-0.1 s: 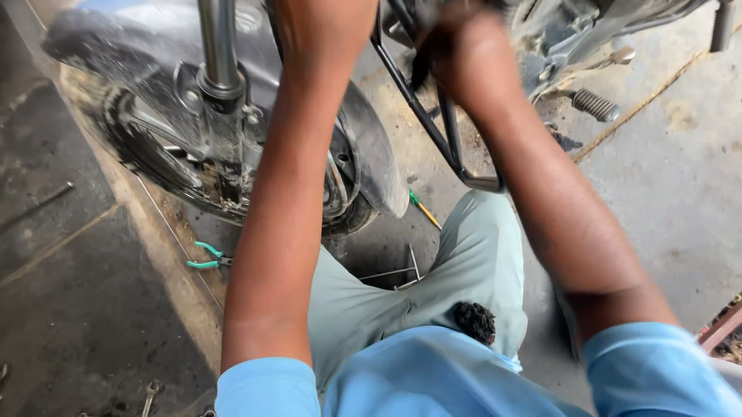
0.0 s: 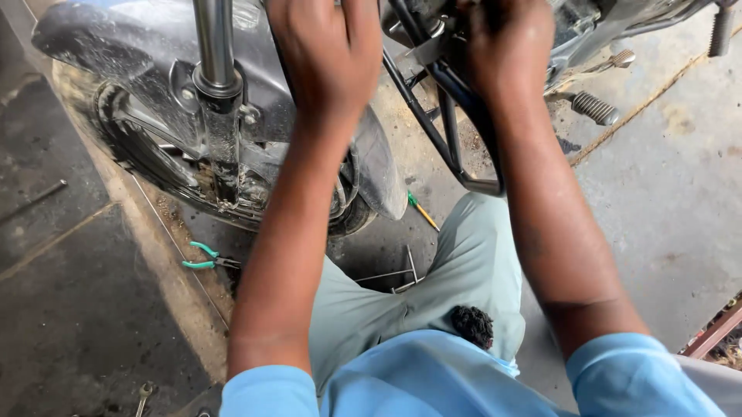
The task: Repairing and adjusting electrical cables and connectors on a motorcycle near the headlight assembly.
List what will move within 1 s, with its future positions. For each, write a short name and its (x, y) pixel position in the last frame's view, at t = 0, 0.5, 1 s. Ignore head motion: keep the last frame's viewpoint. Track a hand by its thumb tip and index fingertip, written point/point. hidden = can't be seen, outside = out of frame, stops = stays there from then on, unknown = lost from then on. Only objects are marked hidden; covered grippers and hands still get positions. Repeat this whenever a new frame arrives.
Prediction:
left hand: outside/(369, 11) (426, 105)/(428, 96) (415, 135)/(409, 125)
right hand: (462, 23)/(455, 14) (496, 3)/(486, 29) (438, 106)/(452, 81)

